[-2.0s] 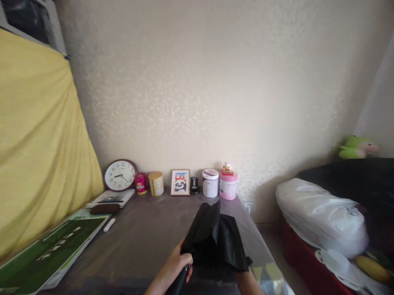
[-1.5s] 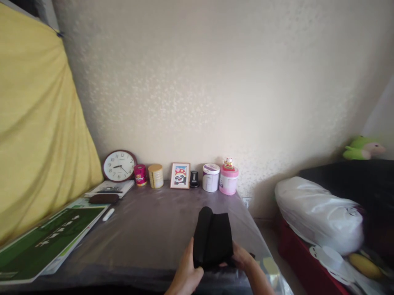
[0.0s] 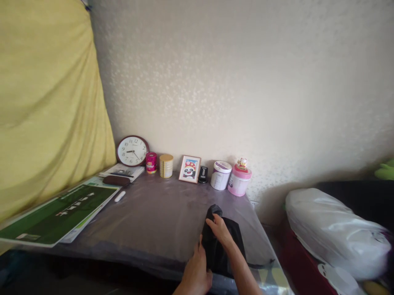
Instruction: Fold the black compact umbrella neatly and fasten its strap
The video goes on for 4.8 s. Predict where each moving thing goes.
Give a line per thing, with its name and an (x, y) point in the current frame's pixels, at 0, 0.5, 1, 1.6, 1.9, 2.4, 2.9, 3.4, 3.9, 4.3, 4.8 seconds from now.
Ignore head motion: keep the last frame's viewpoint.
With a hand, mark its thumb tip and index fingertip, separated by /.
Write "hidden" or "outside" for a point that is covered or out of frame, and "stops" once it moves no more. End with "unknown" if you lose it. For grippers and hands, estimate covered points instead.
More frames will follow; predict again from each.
left hand: (206, 275)/(203, 236) (207, 267)/(206, 245) (204, 282)/(211, 244) (200, 278)/(207, 240) (201, 280)/(207, 240) (200, 276)/(206, 240) (201, 279)/(205, 241) (203, 277)/(205, 246) (210, 269)/(213, 242) (206, 272)/(211, 243) (207, 273)/(207, 240)
right hand: (208, 219)/(207, 219) (201, 219)/(200, 228) (205, 229)/(200, 231) (214, 207)/(210, 208) (241, 223)/(240, 224) (234, 237)/(235, 235) (216, 216)/(214, 217) (206, 220)/(207, 216) (204, 221)/(201, 225) (206, 228)/(201, 229) (210, 208)/(206, 209)

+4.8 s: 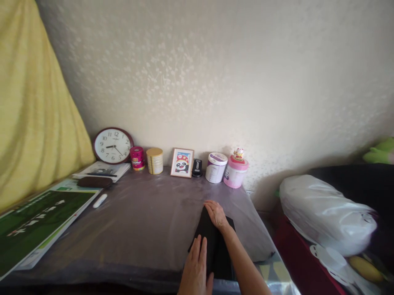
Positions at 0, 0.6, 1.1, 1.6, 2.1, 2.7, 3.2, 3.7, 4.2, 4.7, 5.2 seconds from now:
left hand: (206, 277)/(205, 240) (203, 279)/(205, 240) (202, 281)/(204, 239) (200, 284)/(203, 240) (200, 286)/(203, 241) (199, 284)/(202, 236) (198, 286)/(197, 243) (196, 283)/(196, 242) (196, 280)/(196, 243) stops
right hand: (207, 204)/(202, 205) (216, 211)/(212, 206) (236, 228)/(233, 230) (222, 223)/(220, 223) (210, 218)/(210, 213) (206, 217)/(204, 212) (207, 225)/(200, 222) (210, 206)/(206, 202) (207, 227)/(201, 220) (238, 221)/(232, 217) (209, 231)/(204, 224)

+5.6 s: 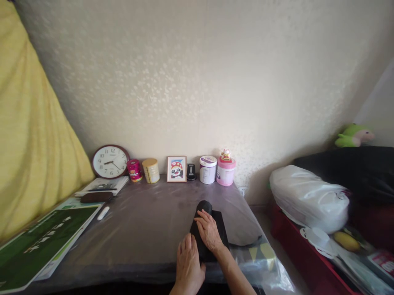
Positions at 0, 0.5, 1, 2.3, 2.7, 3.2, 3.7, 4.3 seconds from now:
left hand: (196, 265)/(193, 237) (200, 264)/(196, 230) (197, 262)/(196, 233) (198, 261)/(192, 231) (199, 264)/(194, 232) (197, 262)/(191, 230) (194, 264)/(193, 237) (196, 264)/(191, 235)
right hand: (199, 222)/(194, 220) (199, 223)/(193, 221) (197, 222)/(191, 222) (202, 218)/(203, 211) (196, 221)/(197, 214) (193, 220)/(191, 223) (196, 224)/(191, 222) (208, 201)/(205, 200)

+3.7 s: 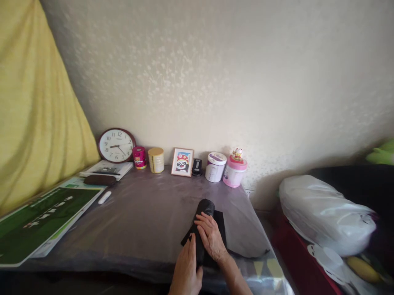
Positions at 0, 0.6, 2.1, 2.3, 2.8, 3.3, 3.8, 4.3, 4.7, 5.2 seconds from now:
left hand: (192, 267)/(194, 238) (194, 268)/(192, 236) (195, 262)/(191, 233) (195, 261)/(191, 232) (196, 262)/(191, 229) (195, 261)/(193, 233) (191, 261)/(191, 235) (192, 266)/(191, 233) (192, 262)/(191, 233) (192, 258)/(189, 232)
right hand: (200, 227)/(194, 223) (213, 202)/(209, 200) (201, 218)/(202, 211) (199, 219)/(200, 212) (197, 223)/(198, 214) (197, 224)/(197, 215) (200, 231)/(197, 220) (202, 204)/(199, 198) (222, 209)/(219, 207) (210, 221)/(211, 216)

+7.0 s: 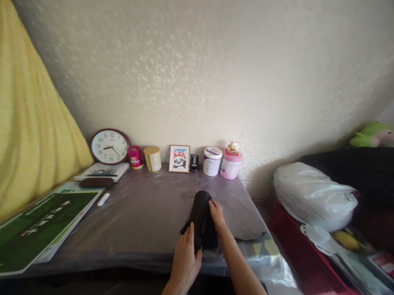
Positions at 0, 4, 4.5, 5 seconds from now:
black compact umbrella: (202, 220) (215, 222) (213, 223) (213, 225)
left hand: (195, 249)/(192, 224) (213, 272)/(204, 233) (216, 270)/(208, 237) (211, 273)/(203, 233)
right hand: (210, 201)/(207, 200) (215, 212)/(212, 213) (212, 213)/(211, 212) (211, 215)/(210, 215)

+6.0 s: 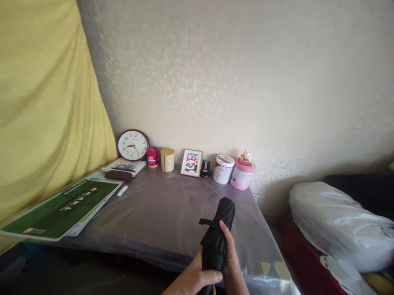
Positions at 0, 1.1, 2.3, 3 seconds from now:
black compact umbrella: (219, 234) (217, 231) (209, 230) (209, 231)
left hand: (220, 276)/(216, 242) (209, 267)/(204, 227) (198, 263)/(203, 230) (196, 265)/(207, 238)

